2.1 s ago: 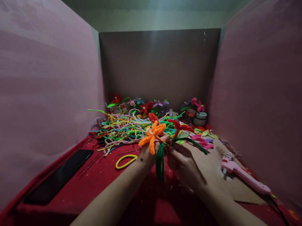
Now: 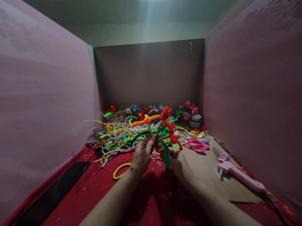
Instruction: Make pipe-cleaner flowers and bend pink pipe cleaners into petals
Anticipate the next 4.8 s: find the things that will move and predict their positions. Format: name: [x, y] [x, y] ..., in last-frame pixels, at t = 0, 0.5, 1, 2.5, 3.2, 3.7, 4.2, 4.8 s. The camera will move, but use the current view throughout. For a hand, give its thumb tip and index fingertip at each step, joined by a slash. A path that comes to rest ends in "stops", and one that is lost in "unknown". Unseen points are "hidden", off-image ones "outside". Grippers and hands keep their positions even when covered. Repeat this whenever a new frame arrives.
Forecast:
orange and red pipe-cleaner flower bouquet: [159, 130] [160, 135] [164, 139] [164, 137] [163, 137] [160, 138] stops
left hand: [157, 137]/[162, 140] [156, 140]/[158, 143] [160, 145]/[161, 147] [158, 143]/[158, 146] [157, 144]/[158, 143] [154, 143]/[153, 143] [156, 144]/[155, 148] [166, 147]/[167, 145]
right hand: [161, 154]/[162, 155] [184, 138]/[183, 137] [187, 137]/[189, 123] [187, 135]/[186, 132] [187, 136]/[186, 133] [182, 137]/[182, 137] [176, 140]/[177, 140] [173, 143]/[175, 144]

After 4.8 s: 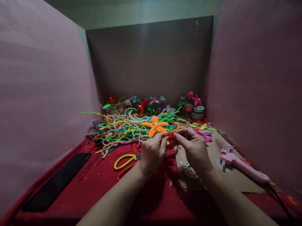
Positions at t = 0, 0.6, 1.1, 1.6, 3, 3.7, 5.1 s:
orange and red pipe-cleaner flower bouquet: [159, 130] [160, 129] [160, 132] [161, 131] [168, 130] [168, 128] [167, 127]
left hand: [167, 138]/[168, 137] [161, 135]/[163, 139] [137, 127]/[138, 137] [151, 139]/[154, 136] [155, 139]/[157, 140] [157, 135]/[156, 139] [157, 133]/[156, 134]
right hand: [175, 134]/[176, 135] [173, 136]/[176, 137] [178, 132]/[179, 134] [182, 131]/[183, 131] [194, 123]/[194, 120] [196, 122]/[197, 125] [194, 122]/[193, 123]

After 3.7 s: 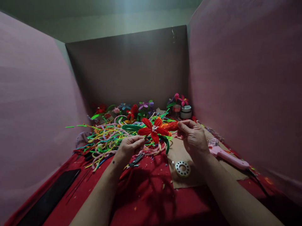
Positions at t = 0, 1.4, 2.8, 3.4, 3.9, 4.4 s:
orange and red pipe-cleaner flower bouquet: [155, 132] [154, 131] [159, 126] [168, 121] [168, 119] [161, 120]
scissors with yellow and red handles: [132, 165] [132, 165] [139, 167] [155, 183] [123, 137] [132, 141]
light pink pipe cleaners: hidden hidden [174, 189] [176, 197] [135, 125] [117, 155]
left hand: [145, 140]/[146, 145] [146, 139]/[146, 139] [137, 169]/[138, 155] [158, 183]/[161, 172] [124, 136]/[125, 131] unknown
right hand: [179, 123]/[180, 126] [177, 123]/[178, 125] [176, 126]/[179, 129] [184, 122]/[188, 124] [184, 121]/[188, 123] [180, 124]/[181, 127]

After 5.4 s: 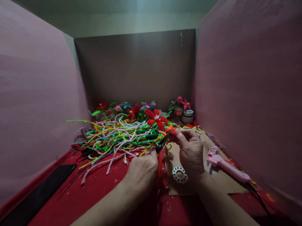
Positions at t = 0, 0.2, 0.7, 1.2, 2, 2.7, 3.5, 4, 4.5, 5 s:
orange and red pipe-cleaner flower bouquet: [158, 124] [158, 125] [158, 124] [158, 124] [158, 123] [157, 123] [156, 124] [156, 124] [162, 124] [152, 132]
scissors with yellow and red handles: [159, 156] [157, 157] [157, 160] [157, 160] [158, 161] [161, 163] [160, 163] [158, 163] [140, 174] [135, 166]
left hand: [147, 161]/[152, 158] [146, 161]/[151, 159] [146, 164]/[151, 161] [150, 168]/[153, 164] [152, 169]/[154, 161] [161, 174]/[159, 164] [156, 176]/[154, 156] [150, 169]/[155, 163] [138, 174]/[142, 169] [132, 143]/[133, 140]
right hand: [178, 131]/[179, 133] [178, 131]/[179, 133] [177, 132]/[178, 134] [176, 132]/[178, 135] [175, 134]/[176, 137] [173, 136]/[174, 139] [169, 138]/[173, 140] [171, 138]/[174, 139] [179, 131]/[182, 132] [177, 131]/[178, 130]

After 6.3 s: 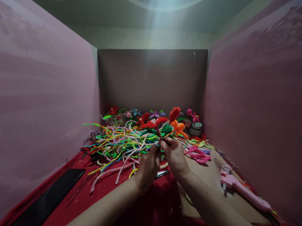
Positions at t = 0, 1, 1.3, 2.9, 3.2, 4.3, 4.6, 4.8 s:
orange and red pipe-cleaner flower bouquet: [164, 127] [160, 129] [160, 129] [143, 107] stops
scissors with yellow and red handles: [158, 175] [158, 175] [158, 175] [158, 175] [158, 175] [152, 181] [148, 176] [146, 177]
light pink pipe cleaners: [122, 166] [122, 166] [122, 166] [122, 166] [122, 166] [122, 166] [136, 158] [135, 159]
left hand: [159, 152]/[161, 154] [157, 157]/[159, 165] [156, 157]/[159, 165] unknown
right hand: [160, 141]/[161, 148] [152, 142]/[158, 149] [152, 143]/[156, 148] [143, 104]/[141, 105] [147, 100]/[146, 101] [194, 186]/[185, 172] [173, 175]/[164, 171] [156, 173]/[150, 173]

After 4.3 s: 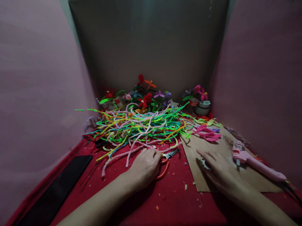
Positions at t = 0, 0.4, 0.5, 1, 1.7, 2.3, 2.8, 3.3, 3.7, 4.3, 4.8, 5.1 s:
scissors with yellow and red handles: [163, 163] [158, 158] [156, 159] [153, 157] [152, 158] [152, 158] [151, 159] [152, 162] [152, 162] [155, 160] stops
light pink pipe cleaners: [132, 149] [143, 142] [141, 142] [144, 143] [143, 143] [143, 143] [139, 147] [143, 145] [144, 144] [152, 146] [148, 143] [152, 146]
left hand: [158, 160]/[161, 159] [143, 137]/[143, 137] [141, 133]/[139, 134] [140, 137]/[140, 138] [140, 133]/[140, 135] [137, 137]/[139, 135] [131, 134]/[133, 134] [135, 146]/[138, 137] [143, 144]/[144, 145] [150, 150]/[148, 147] [142, 140]/[142, 144] [146, 151]/[148, 157]
right hand: [205, 163]/[195, 151] [184, 156]/[175, 152] [167, 155]/[159, 155] [153, 165]/[147, 161] [152, 164]/[147, 160] [152, 165]/[147, 160] [154, 163]/[147, 158] [154, 160]/[153, 162] [154, 162]/[154, 164] [157, 141]/[152, 144] [162, 137]/[160, 140] [170, 128]/[169, 131]

